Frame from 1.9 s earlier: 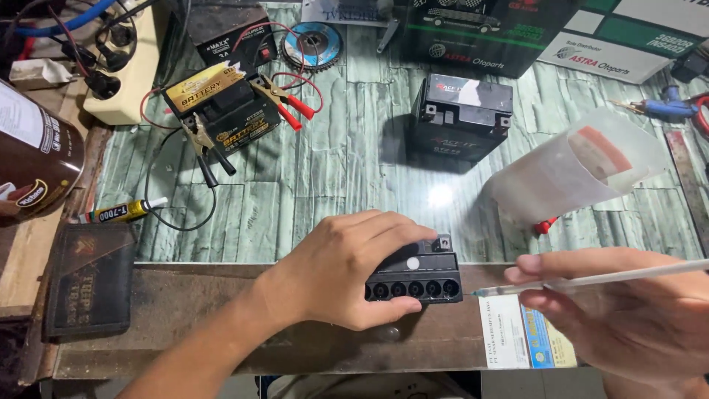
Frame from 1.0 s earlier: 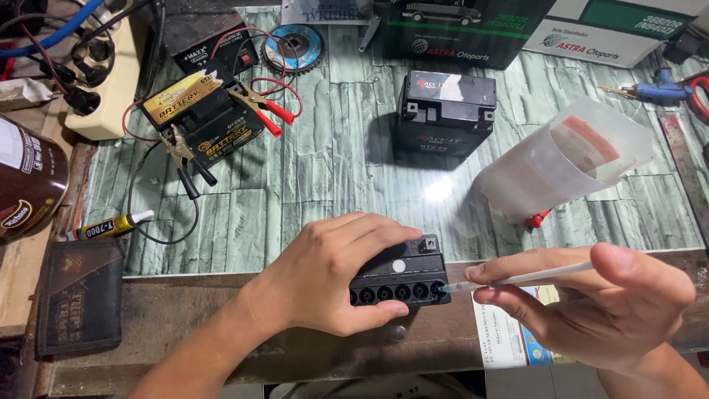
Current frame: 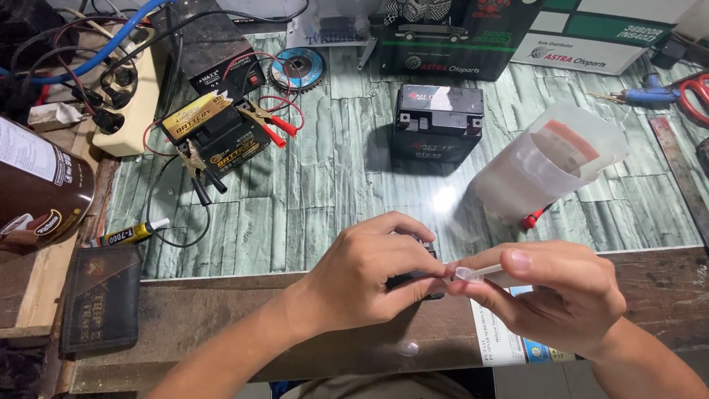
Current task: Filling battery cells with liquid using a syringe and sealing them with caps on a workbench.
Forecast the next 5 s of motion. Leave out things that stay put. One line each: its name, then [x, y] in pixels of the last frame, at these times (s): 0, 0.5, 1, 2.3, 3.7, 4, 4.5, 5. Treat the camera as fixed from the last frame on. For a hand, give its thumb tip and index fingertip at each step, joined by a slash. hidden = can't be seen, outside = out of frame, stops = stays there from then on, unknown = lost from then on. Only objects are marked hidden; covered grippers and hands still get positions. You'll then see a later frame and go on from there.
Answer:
thin clear syringe: [472, 274] [463, 273] [469, 275] [486, 264] [486, 271] [476, 271] [477, 277] [477, 267]
black battery with yellow label and white dot: [410, 273] [410, 272] [406, 272] [404, 272] [375, 274] [375, 274] [375, 274] [383, 269]
left hand: [442, 281]/[443, 274] [440, 280]/[440, 275] [441, 279]/[436, 277] [447, 288]/[445, 276] [337, 196]/[381, 190] [343, 203]/[385, 197] [374, 235]/[393, 216] [386, 316]/[389, 232]
right hand: [465, 292]/[511, 258] [462, 288]/[482, 261] [474, 285]/[489, 267] [485, 274]/[508, 271] [473, 282]/[559, 246] [471, 280]/[519, 248] [484, 284]/[498, 257] [485, 270]/[508, 234]

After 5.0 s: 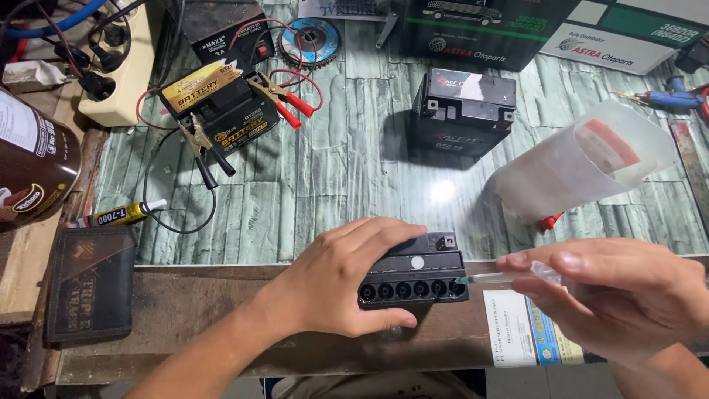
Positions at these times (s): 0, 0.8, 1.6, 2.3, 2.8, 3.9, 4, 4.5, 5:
thin clear syringe: [515, 275] [580, 237] [498, 248] [494, 246] stops
black battery with yellow label and white dot: [412, 272] [411, 271] [411, 271] [411, 265] [392, 100] [400, 74] stops
black battery with blue cell caps: [465, 113] [465, 113] [425, 143] [290, 239] [313, 267] [387, 276] stops
flat black battery cover strip: [472, 88] [472, 88] [435, 120] [290, 224] [315, 251] [387, 262] [385, 263] [370, 250] [355, 206]
left hand: [416, 322]/[423, 233] [389, 207]/[390, 168] [427, 180]/[415, 122] [312, 279]/[288, 205] [335, 308]/[312, 241] [366, 292]/[372, 264] [365, 291]/[373, 264] [362, 249]/[369, 236] [338, 198]/[346, 196]
right hand: [524, 279]/[563, 245] [642, 244]/[647, 278] [512, 293]/[533, 296] [412, 310]/[407, 226] [378, 129]/[406, 53] [433, 289]/[421, 260] [441, 291]/[412, 260] [446, 248]/[426, 221] [448, 254]/[433, 248]

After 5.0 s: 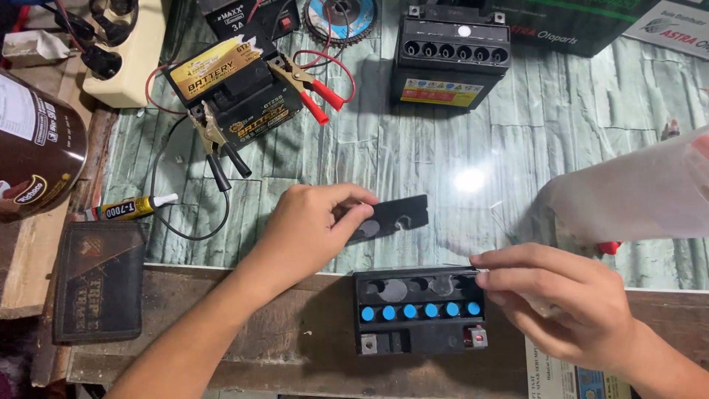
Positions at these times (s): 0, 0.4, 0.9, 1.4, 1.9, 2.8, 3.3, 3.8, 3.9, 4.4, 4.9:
black battery with blue cell caps: [421, 311] [418, 311] [418, 311] [423, 313] [434, 328] [437, 335] stops
small blue cell cap: [452, 309] [452, 309] [452, 309] [452, 309] [452, 309] [452, 309] hidden hidden hidden [481, 273] [465, 232]
left hand: [369, 208]/[377, 205] [373, 206]/[373, 202] [402, 291]/[400, 249] [409, 360]/[396, 261] [413, 368]/[406, 277] [448, 327]/[444, 297] [476, 317]/[449, 332] [481, 325]/[454, 334] [489, 328]/[461, 330] [492, 286]/[481, 275] [468, 237]/[471, 225]
right hand: [498, 291]/[482, 284] [502, 328]/[468, 307] [516, 317]/[482, 310] [474, 381]/[459, 247] [471, 373]/[471, 264] [498, 332]/[491, 320] [480, 286]/[483, 285] [490, 273]/[483, 258] [494, 271]/[492, 264] [488, 279]/[479, 259] [488, 253]/[485, 232]

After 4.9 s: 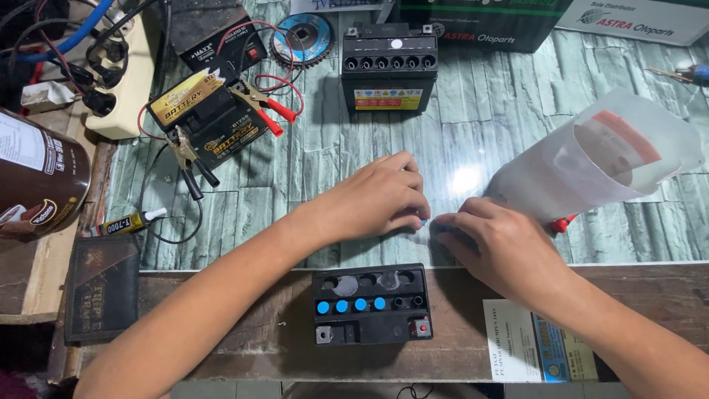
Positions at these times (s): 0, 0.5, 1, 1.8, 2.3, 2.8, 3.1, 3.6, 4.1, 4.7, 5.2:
small blue cell cap: [360, 304] [360, 304] [360, 304] [360, 304] [360, 304] hidden hidden hidden [333, 161] [339, 171] [340, 183]
left hand: [421, 227]/[424, 215] [376, 292]/[364, 306] [384, 293]/[367, 312] [407, 204]/[398, 198] [368, 296]/[372, 281] [348, 285]/[332, 312] [350, 289]/[340, 315] [353, 306]/[342, 310] [324, 165]/[327, 162] [330, 170]/[333, 168] [337, 186]/[335, 183]
right hand: [442, 240]/[439, 221] [443, 233]/[442, 219] [456, 229]/[437, 221] [455, 230]/[440, 221] [450, 232]/[433, 223] [438, 240]/[422, 234] [432, 240]/[421, 232] [387, 204]/[377, 194] [379, 228]/[371, 206] [399, 203]/[398, 200] [379, 184]/[367, 181]

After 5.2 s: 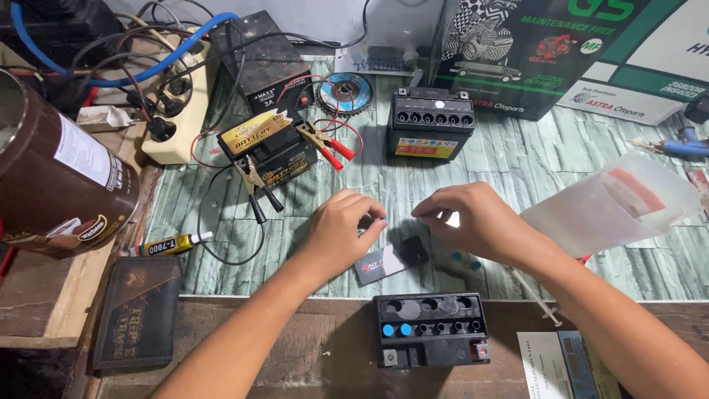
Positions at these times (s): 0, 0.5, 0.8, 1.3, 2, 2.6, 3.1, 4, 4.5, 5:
left hand: [382, 223]/[381, 220] [374, 233]/[377, 225] [376, 227]/[380, 216] [380, 227]/[379, 223] [375, 199]/[376, 198] [383, 214]/[387, 214] [383, 217]/[389, 216] [382, 217]/[385, 205] stops
right hand: [426, 222]/[413, 218] [402, 220]/[384, 209] [414, 211]/[396, 190] [400, 228]/[398, 223] [437, 242]/[433, 242] [425, 221]/[421, 219] [410, 225]/[408, 219] [472, 269]/[465, 256] [424, 215]/[420, 209] [427, 218]/[423, 204]

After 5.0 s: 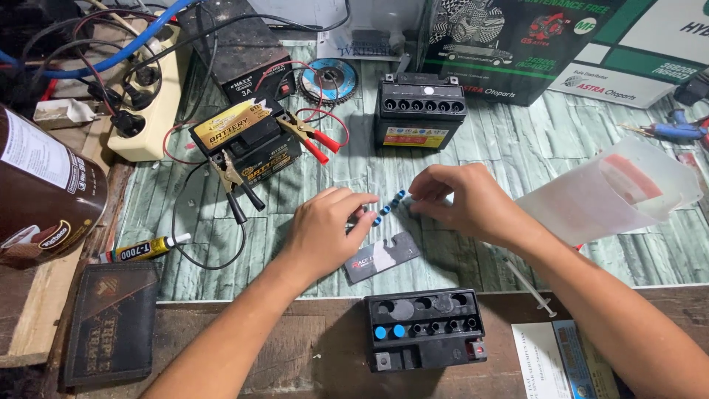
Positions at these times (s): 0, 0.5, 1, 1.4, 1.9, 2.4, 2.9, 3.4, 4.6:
right hand: [418, 208]/[414, 194] [409, 199]/[404, 192] [409, 338]/[397, 328] [404, 335]/[387, 324] [402, 333]/[393, 325] [397, 329]/[409, 333] [428, 205]/[439, 204] [423, 197]/[429, 196] [389, 335]/[370, 326]

